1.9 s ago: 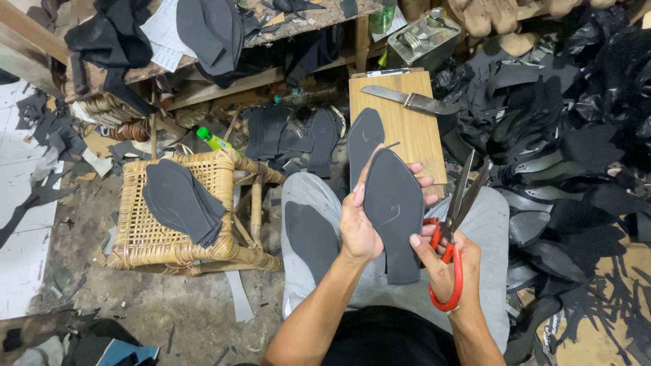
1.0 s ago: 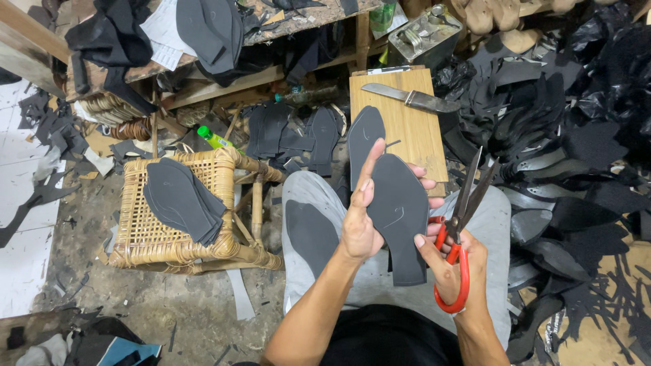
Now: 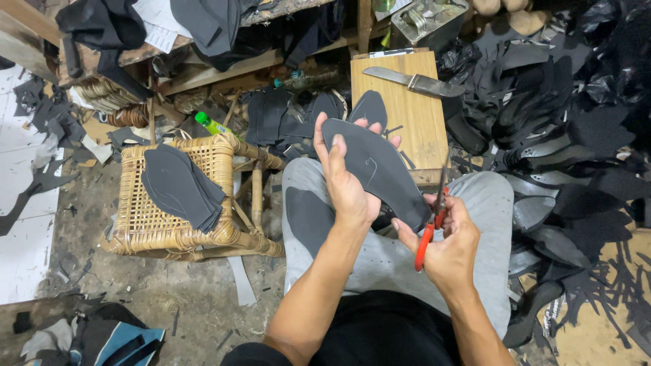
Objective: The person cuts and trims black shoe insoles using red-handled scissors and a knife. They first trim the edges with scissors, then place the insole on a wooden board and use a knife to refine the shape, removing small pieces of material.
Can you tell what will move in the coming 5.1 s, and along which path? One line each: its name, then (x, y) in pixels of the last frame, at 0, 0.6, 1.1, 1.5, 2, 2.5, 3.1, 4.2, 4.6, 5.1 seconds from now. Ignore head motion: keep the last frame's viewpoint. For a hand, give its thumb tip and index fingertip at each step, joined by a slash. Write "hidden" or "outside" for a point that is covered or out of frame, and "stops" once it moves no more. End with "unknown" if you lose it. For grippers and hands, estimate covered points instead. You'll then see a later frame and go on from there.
red-handled scissors: (436, 216) (482, 192) (436, 211) (409, 214) (412, 222) (414, 218) (443, 210) (491, 211) (476, 201) (496, 209)
black insole with white curl mark: (376, 170) (375, 172) (331, 167) (336, 178) (328, 177) (332, 176) (346, 168) (438, 204) (424, 194) (442, 194)
plain black insole: hidden hidden (412, 155) (421, 157) hidden hidden hidden (309, 223) stops
plain black insole: (368, 109) (368, 109) (368, 109) (368, 109) (368, 109) (368, 109) (368, 109) (369, 117) (384, 127) (361, 165)
left hand: (337, 138)/(324, 115) (403, 195)/(396, 152) (376, 163)/(355, 133) (384, 172)/(358, 145) (379, 168)/(353, 140) (389, 171)/(366, 140) (379, 186)/(377, 158) (381, 139)/(361, 116) (388, 149)/(365, 113) (356, 142)/(360, 123)
right hand: (394, 224)/(426, 199) (431, 209)/(456, 194) (414, 218)/(408, 223) (392, 226)/(389, 212) (394, 226)/(396, 236) (398, 219)/(399, 235) (416, 214)/(417, 221) (455, 221)/(463, 209) (442, 212)/(449, 202) (459, 213)/(467, 203)

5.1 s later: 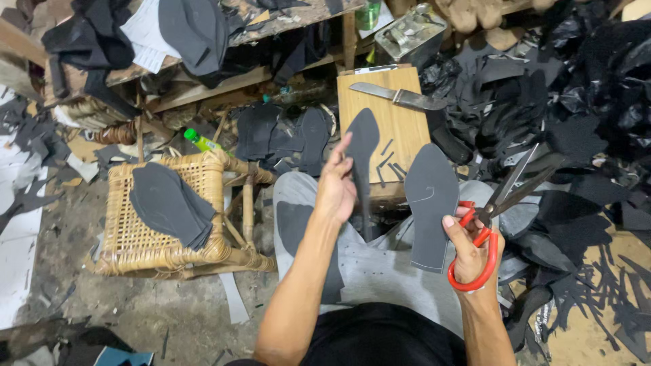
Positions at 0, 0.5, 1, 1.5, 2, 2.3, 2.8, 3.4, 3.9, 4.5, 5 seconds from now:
red-handled scissors: (484, 217) (442, 218) (442, 220) (440, 221) (434, 220) (440, 220) (438, 222) (466, 224) (450, 203) (398, 225) (402, 229)
black insole with white curl mark: (431, 203) (390, 207) (391, 208) (387, 201) (359, 179) (357, 178) (359, 180) (373, 188) (339, 190) (325, 198) (324, 195)
plain black insole: (352, 178) (368, 155) (397, 279) (399, 271) hidden hidden hidden hidden (418, 195) (397, 175) hidden
left hand: (346, 155)/(350, 136) (353, 173)/(373, 140) (349, 169)/(388, 145) (344, 166)/(373, 142) (302, 151)/(322, 121) (303, 152)/(321, 123) (302, 153)/(320, 121) (338, 163)/(337, 132) (392, 196)/(380, 167) (375, 185)/(355, 160) (377, 189)/(363, 166)
right hand: (449, 222)/(456, 212) (410, 229)/(416, 220) (410, 229)/(415, 222) (410, 225)/(422, 218) (404, 229)/(407, 219) (413, 221)/(401, 229) (406, 229)/(404, 222) (432, 232)/(428, 210) (424, 210)/(418, 213) (383, 232)/(381, 227) (386, 228)/(385, 240)

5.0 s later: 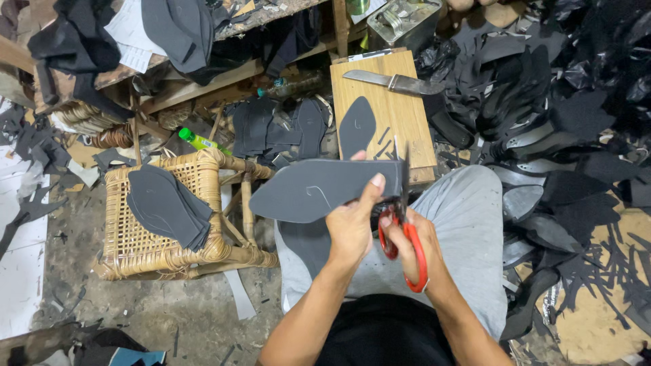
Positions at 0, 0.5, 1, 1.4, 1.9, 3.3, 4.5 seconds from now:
red-handled scissors: (403, 220) (409, 221) (405, 216) (368, 246) (356, 237) (433, 205) (412, 220)
black insole with white curl mark: (322, 189) (321, 183) (327, 229) (327, 234) (322, 231) (394, 179) (378, 184)
plain black insole: (357, 127) (357, 127) (357, 127) (357, 127) (357, 127) (324, 189) hidden
left hand: (376, 180)/(360, 157) (376, 184)/(364, 156) (357, 266)/(353, 263) (354, 282)/(345, 289) (316, 259)/(300, 270) (319, 167)/(344, 144) (335, 176)/(385, 153)
right hand: (386, 219)/(386, 231) (394, 225)/(395, 238) (393, 231)/(376, 231) (340, 266)/(363, 240) (332, 263)/(349, 235) (392, 219)/(420, 203) (373, 221)/(413, 196)

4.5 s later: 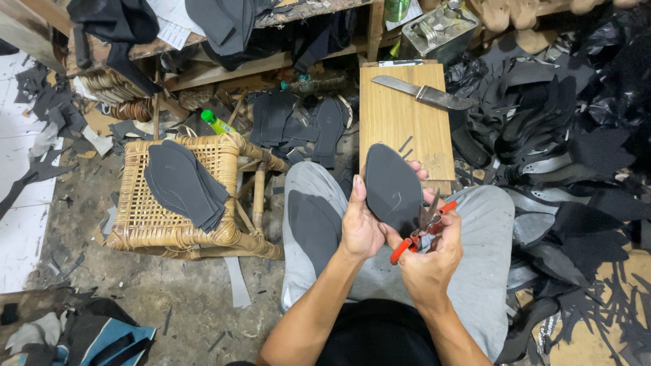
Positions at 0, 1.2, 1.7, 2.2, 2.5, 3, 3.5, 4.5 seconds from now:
red-handled scissors: (422, 230) (420, 229) (443, 216) (468, 202) (448, 218) (472, 222) (470, 230) (479, 201)
black insole with white curl mark: (394, 190) (354, 174) (354, 173) (353, 183) (352, 186) (371, 191) (387, 204) (356, 202)
plain black insole: hidden (399, 227) (408, 223) (417, 219) (423, 216) hidden hidden hidden
left hand: (352, 176)/(404, 160) (305, 154)/(339, 132) (305, 154)/(338, 128) (401, 210)/(395, 180) (397, 211)/(390, 183) (368, 184)/(368, 146) (333, 175)/(363, 154) (403, 228)/(398, 197)
right hand: (383, 226)/(427, 206) (380, 234)/(419, 217) (403, 225)/(423, 215) (416, 221)/(443, 206) (397, 232)/(432, 211) (424, 235)/(443, 225) (426, 247)/(442, 235) (428, 231)/(452, 212)

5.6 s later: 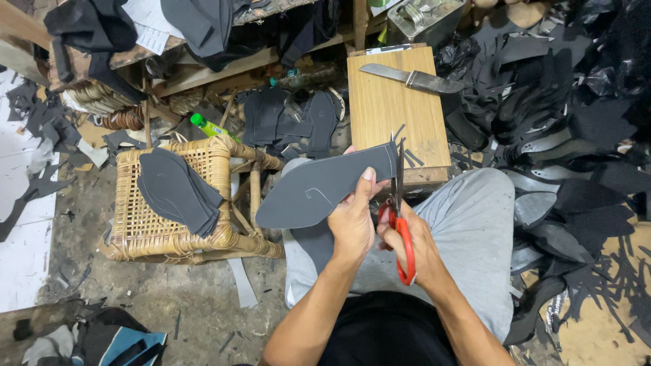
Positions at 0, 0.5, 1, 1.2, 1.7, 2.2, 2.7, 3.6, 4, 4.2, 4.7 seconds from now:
red-handled scissors: (398, 213) (401, 217) (406, 215) (408, 220) (425, 205) (393, 229) (442, 199) (380, 229) (515, 209) (551, 240) (517, 293)
black insole with white curl mark: (324, 188) (322, 187) (325, 183) (325, 178) (364, 209) (342, 228) (386, 206) (348, 206) (336, 218) (333, 207) (294, 109)
plain black insole: (394, 159) hidden hidden hidden hidden hidden (332, 233) hidden hidden hidden hidden
stack of black insoles: (314, 244) (314, 244) (314, 244) (314, 244) (314, 244) (314, 244) (314, 244) (323, 215) (331, 221) (334, 207) (310, 111)
left hand: (369, 173)/(356, 149) (369, 177)/(358, 158) (377, 182)/(368, 162) (374, 181)/(367, 161) (385, 248)/(385, 232) (358, 255)/(355, 233) (320, 245)/(300, 228) (353, 227)/(321, 221) (327, 216)/(339, 210) (327, 202)/(341, 200) (305, 112)/(304, 102)
right hand: (382, 226)/(381, 218) (385, 221)/(387, 233) (391, 218)/(392, 229) (398, 225)/(400, 239) (397, 221)/(398, 215) (366, 243)/(375, 236) (410, 215)/(411, 208) (361, 244)/(370, 233) (483, 216)/(495, 214) (525, 251)/(537, 253) (507, 287)/(521, 288)

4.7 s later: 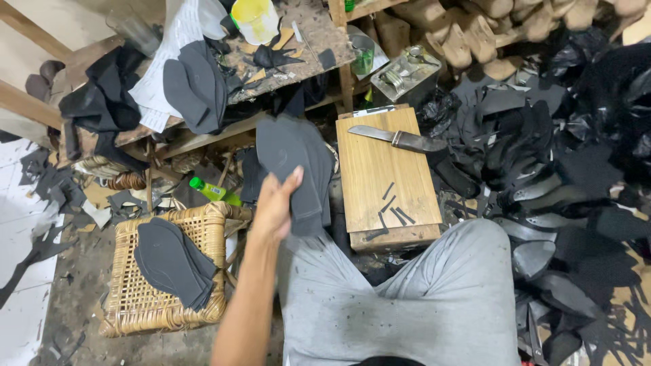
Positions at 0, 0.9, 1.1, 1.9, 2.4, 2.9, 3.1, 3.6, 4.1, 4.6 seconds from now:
red-handled scissors: (535, 344) outside outside (442, 185) (452, 208) stops
knife with dark handle: (396, 138) (396, 138) (396, 138) (396, 138) (395, 138) (434, 141) (472, 192) (501, 226) (429, 218) (421, 207)
black insole with white curl mark: (289, 168) (274, 38) (255, 44) (324, 251) (368, 190) (378, 181) (369, 187) (400, 184) (389, 177) (387, 179)
stack of black insoles: (302, 173) (284, 40) (285, 64) stops
left hand: (299, 171)/(298, 160) (261, 40)/(253, 22) (251, 57)/(239, 33) (309, 250)/(308, 238) (369, 223)/(372, 227) (379, 206)/(359, 179) (357, 189)/(349, 178) (385, 192)/(383, 184) (414, 213)/(390, 181) (424, 239)/(398, 186)
right hand: (523, 339)/(538, 339) outside outside (441, 188)/(451, 176) (417, 151)/(413, 130) (434, 161)/(441, 141) (463, 212)/(471, 197) (504, 241)/(506, 219) (432, 231)/(440, 209) (429, 220)/(430, 199)

